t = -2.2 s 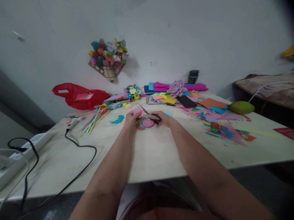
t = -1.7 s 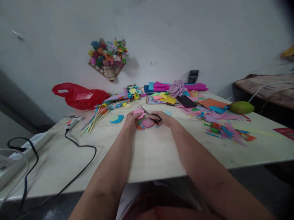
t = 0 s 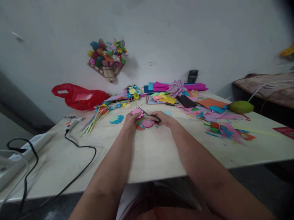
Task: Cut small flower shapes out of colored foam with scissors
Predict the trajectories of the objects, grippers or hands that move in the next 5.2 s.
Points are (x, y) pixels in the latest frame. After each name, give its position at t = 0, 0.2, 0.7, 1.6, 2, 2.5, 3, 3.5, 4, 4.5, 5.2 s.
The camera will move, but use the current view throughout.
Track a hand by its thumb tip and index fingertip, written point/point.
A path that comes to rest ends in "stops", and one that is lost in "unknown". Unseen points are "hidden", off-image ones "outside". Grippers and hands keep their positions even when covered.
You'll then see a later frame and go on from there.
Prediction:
black-handled scissors: (149, 116) (149, 115) (149, 115) (150, 115) (150, 115) (149, 115) (149, 115) (150, 115) (150, 113) (151, 110) (152, 110)
small pink foam piece: (138, 112) (138, 112) (136, 111) (136, 111) (137, 112) (138, 112) (139, 114) (139, 114) (140, 114) (140, 115) (143, 116)
left hand: (142, 113)/(140, 112) (142, 113)/(140, 112) (141, 112)/(140, 111) (142, 111)/(140, 113) (142, 112)/(140, 113) (143, 113)/(141, 113) (143, 113)/(141, 114) (143, 113)/(142, 114) (144, 114)/(143, 116) (144, 115)/(143, 117) (147, 118)/(146, 119)
right hand: (148, 118)/(150, 120) (148, 118)/(150, 121) (147, 119)/(151, 121) (148, 118)/(150, 120) (147, 117)/(150, 120) (147, 118)/(150, 121) (147, 117)/(151, 121) (146, 118)/(150, 119) (147, 116)/(149, 117) (148, 114)/(149, 113) (149, 115)/(149, 110)

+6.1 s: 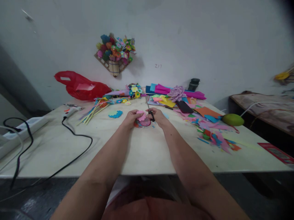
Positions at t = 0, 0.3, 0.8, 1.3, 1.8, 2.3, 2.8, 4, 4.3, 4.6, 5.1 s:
left hand: (144, 114)/(141, 114) (143, 113)/(140, 114) (143, 113)/(140, 114) (146, 115)/(145, 113) (143, 117)/(144, 109) (145, 113)/(144, 114) (143, 112)/(141, 111) (142, 112)/(140, 110) stops
right hand: (146, 116)/(146, 111) (146, 117)/(145, 114) (146, 115)/(146, 114) (148, 112)/(149, 111) (148, 114)/(150, 109) (146, 114)/(148, 109) (146, 117)/(147, 116) (145, 117)/(147, 121) stops

